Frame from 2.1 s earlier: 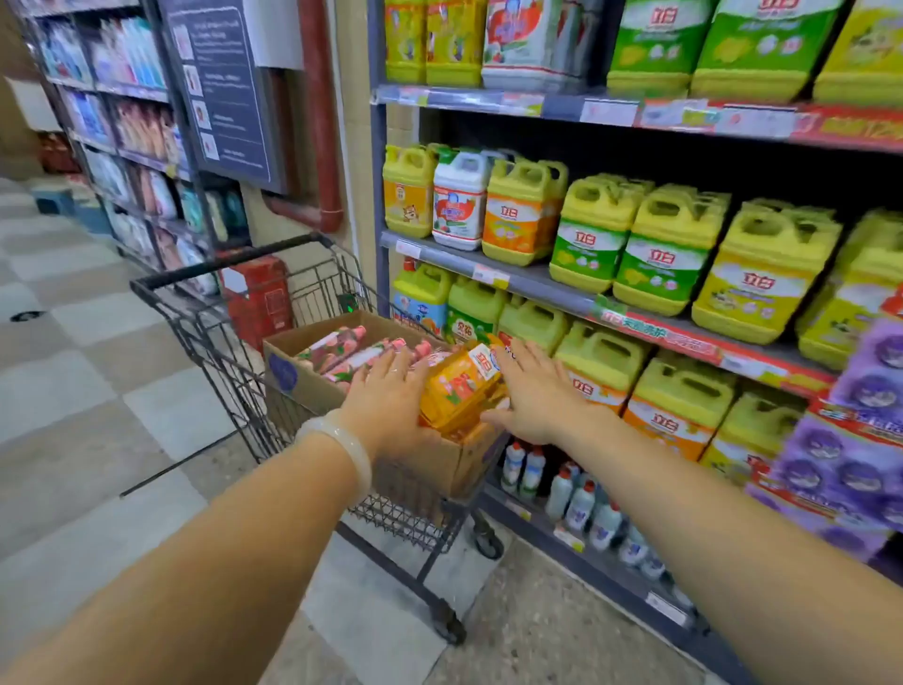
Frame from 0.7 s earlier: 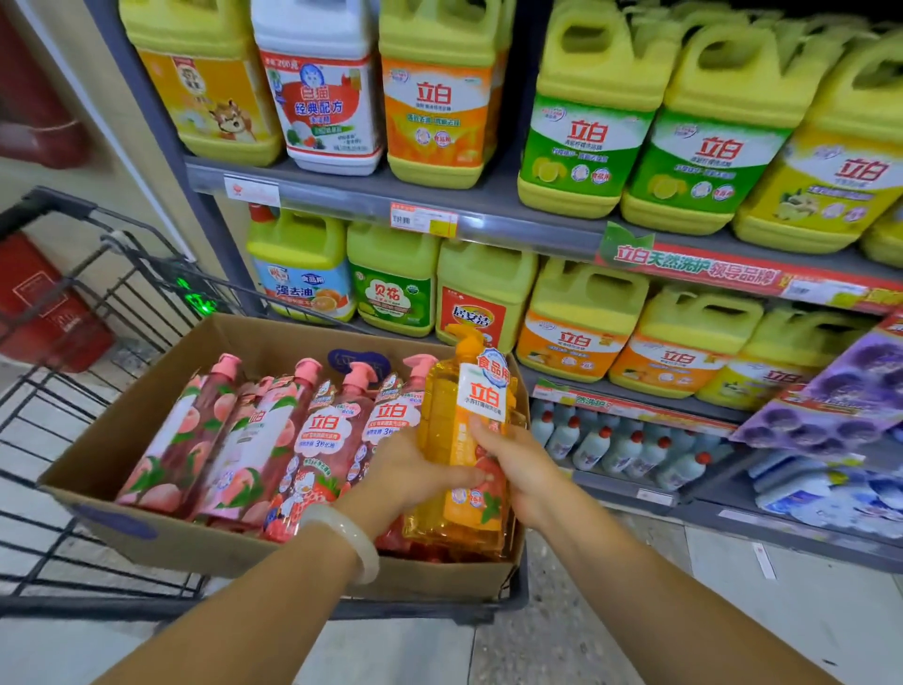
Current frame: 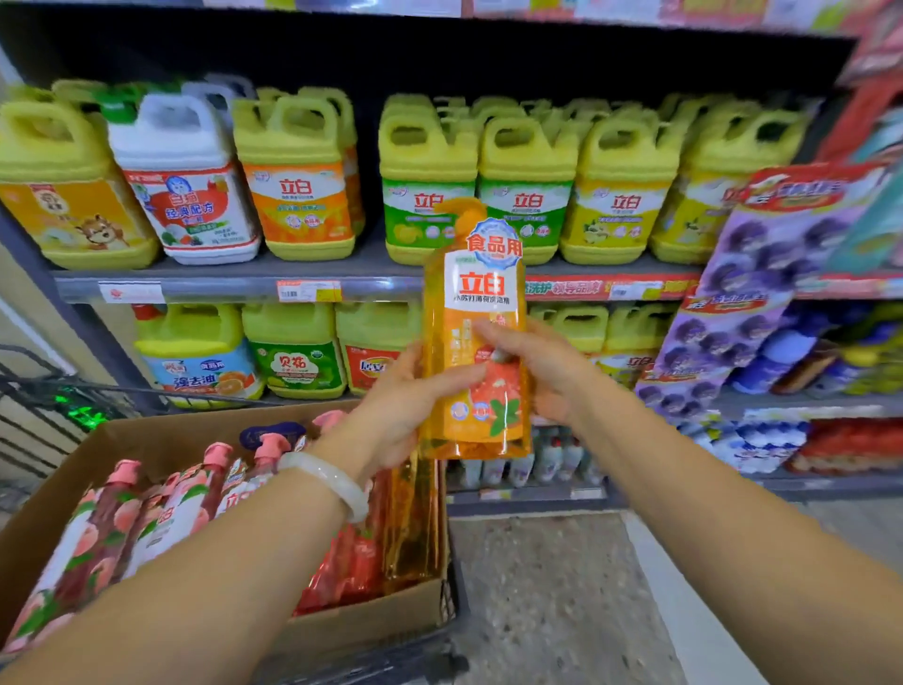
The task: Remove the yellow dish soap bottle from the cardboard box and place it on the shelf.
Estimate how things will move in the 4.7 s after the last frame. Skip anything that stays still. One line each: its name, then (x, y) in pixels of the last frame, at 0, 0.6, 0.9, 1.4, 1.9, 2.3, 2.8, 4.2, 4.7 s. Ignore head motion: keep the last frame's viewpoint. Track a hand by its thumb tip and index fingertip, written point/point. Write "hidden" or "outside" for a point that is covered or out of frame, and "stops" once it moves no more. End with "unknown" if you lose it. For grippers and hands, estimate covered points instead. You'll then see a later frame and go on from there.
yellow dish soap pump bottle: (477, 346) outside outside outside outside outside outside outside outside
left hand: (487, 374)/(468, 341) outside outside outside outside outside outside outside outside
right hand: (468, 332)/(467, 324) outside outside outside outside outside outside outside outside

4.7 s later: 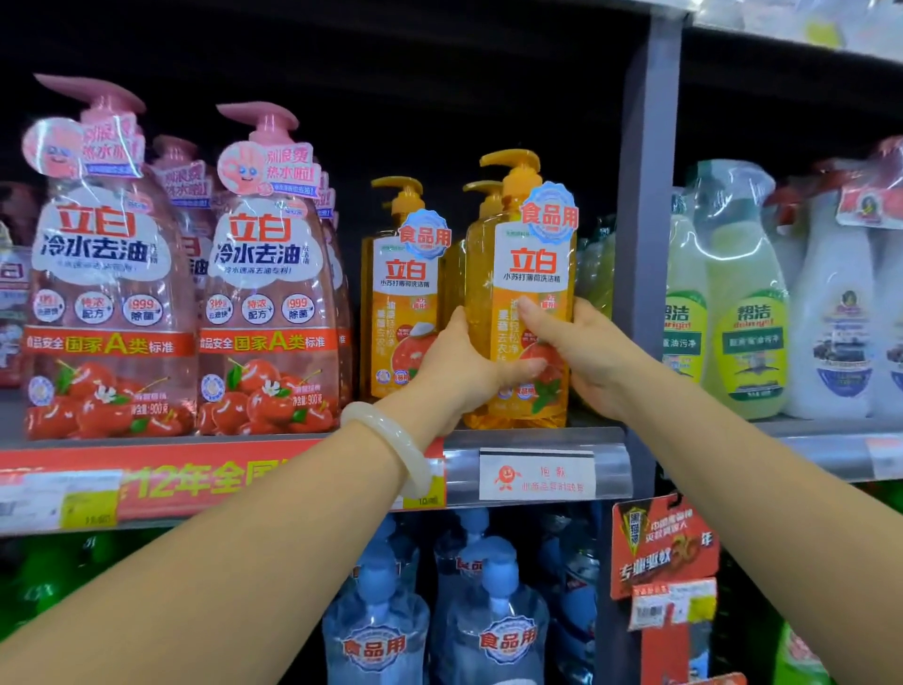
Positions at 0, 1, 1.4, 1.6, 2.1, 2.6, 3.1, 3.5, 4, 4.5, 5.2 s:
yellow dish soap pump bottle: (519, 314) (532, 308) (536, 289) stops
left hand: (542, 357)/(488, 310) (549, 377)/(493, 303) (408, 428)/(375, 349) (291, 495)/(266, 382) unknown
right hand: (510, 301)/(514, 296) (516, 313)/(562, 288) (404, 415)/(408, 321) (289, 467)/(293, 346) unknown

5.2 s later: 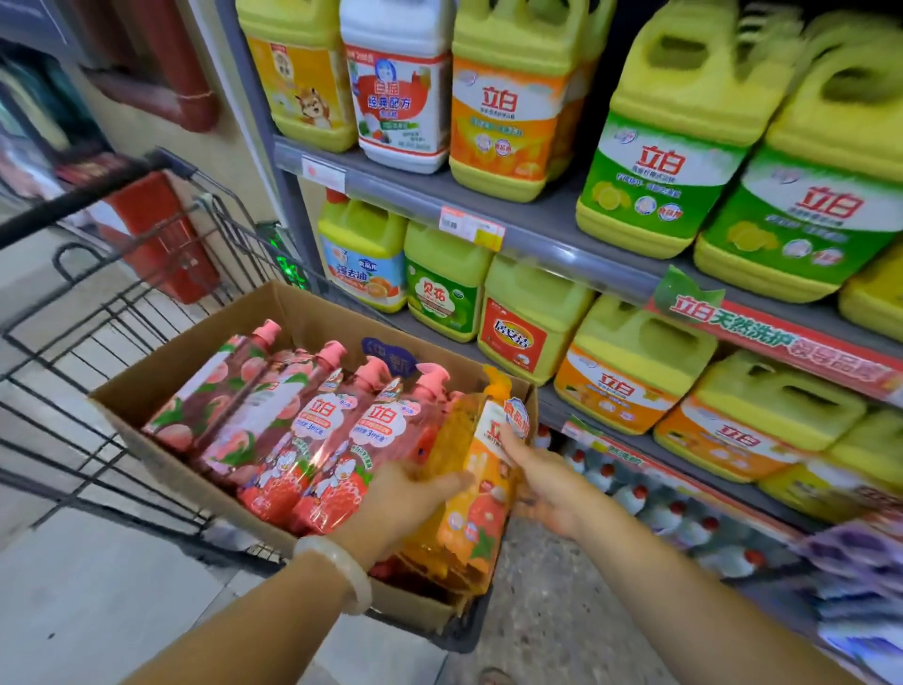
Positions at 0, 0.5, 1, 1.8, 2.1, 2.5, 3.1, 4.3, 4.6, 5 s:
yellow dish soap pump bottle: (470, 487) (473, 389) (730, 356) hidden hidden hidden hidden hidden hidden hidden
left hand: (474, 476)/(446, 478) (466, 444)/(468, 411) (731, 464)/(703, 390) unknown
right hand: (494, 427)/(485, 451) (450, 357)/(467, 352) (759, 346)/(730, 322) unknown

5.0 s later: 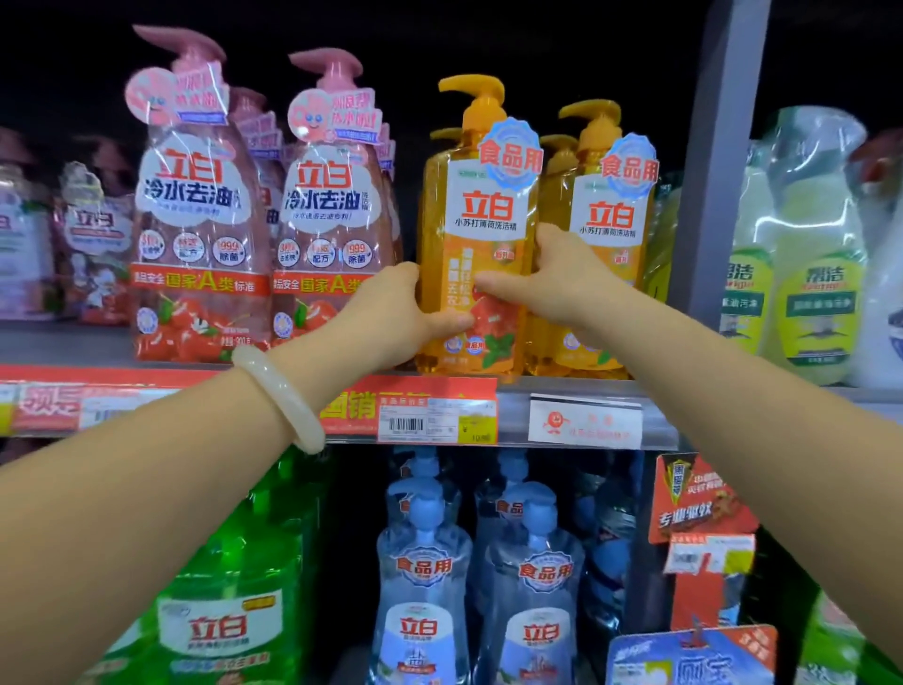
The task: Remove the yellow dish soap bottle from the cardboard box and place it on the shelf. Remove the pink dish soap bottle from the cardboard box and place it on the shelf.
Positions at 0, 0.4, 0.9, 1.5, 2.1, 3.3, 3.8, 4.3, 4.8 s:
left hand: (477, 317)/(445, 291) (484, 343)/(451, 296) (478, 340)/(442, 299) (490, 337)/(440, 305) (492, 341)/(440, 300) unknown
right hand: (468, 268)/(500, 246) (474, 336)/(517, 286) (494, 324)/(540, 293) (533, 336)/(625, 253) (535, 338)/(632, 250) unknown

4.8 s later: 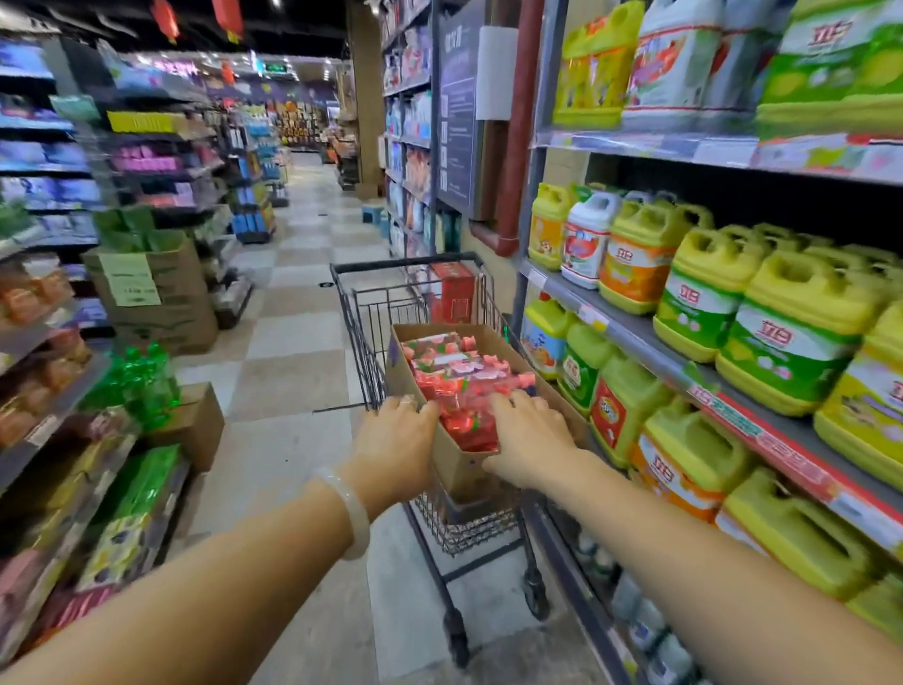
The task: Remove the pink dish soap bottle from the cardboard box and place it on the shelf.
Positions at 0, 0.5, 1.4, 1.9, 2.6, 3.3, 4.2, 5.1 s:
pink strawberry dish soap bottle: (476, 391) (476, 391) (478, 394) (480, 393) (563, 329) outside hidden hidden
left hand: (448, 468)/(437, 409) (448, 382)/(445, 348) (469, 382)/(468, 379) (467, 381)/(475, 381) (523, 339)/(554, 338) (781, 481)/outside unknown
right hand: (481, 459)/(492, 399) (478, 387)/(497, 358) (472, 377)/(483, 390) (477, 377)/(487, 388) (563, 315)/(579, 321) outside unknown

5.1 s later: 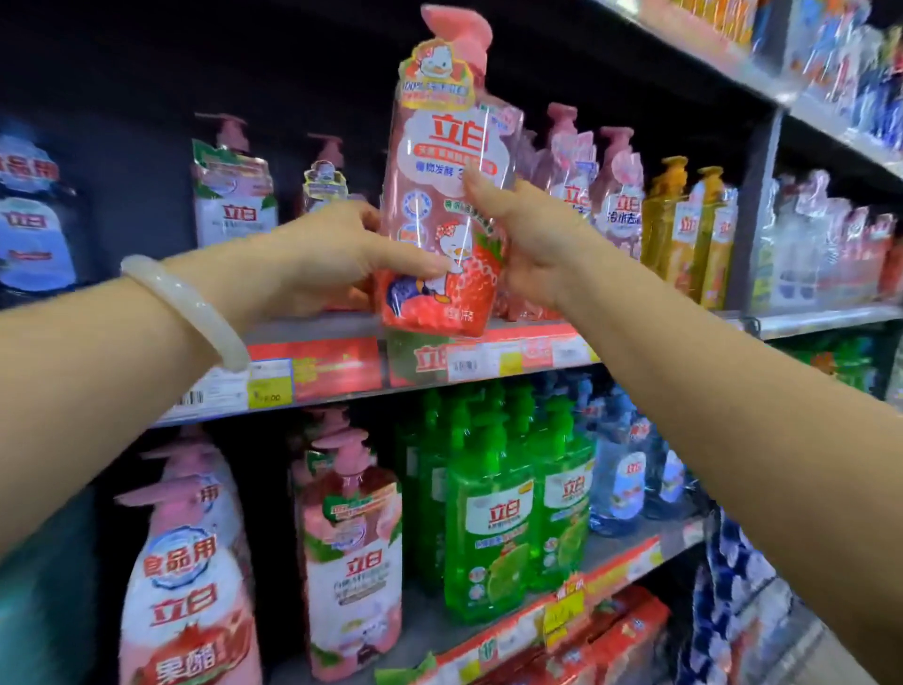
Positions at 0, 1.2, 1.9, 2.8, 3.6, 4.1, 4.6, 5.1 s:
pink strawberry dish soap bottle: (447, 198) (440, 230) (424, 236) (427, 240) (430, 227) (430, 227) hidden hidden
left hand: (452, 277)/(442, 246) (417, 305)/(409, 280) (413, 298)/(388, 293) (420, 295)/(396, 293) (348, 289)/(335, 242) outside unknown
right hand: (451, 178)/(451, 189) (432, 295)/(436, 266) (420, 293)/(416, 280) (424, 286)/(441, 270) (383, 288)/(383, 246) outside unknown

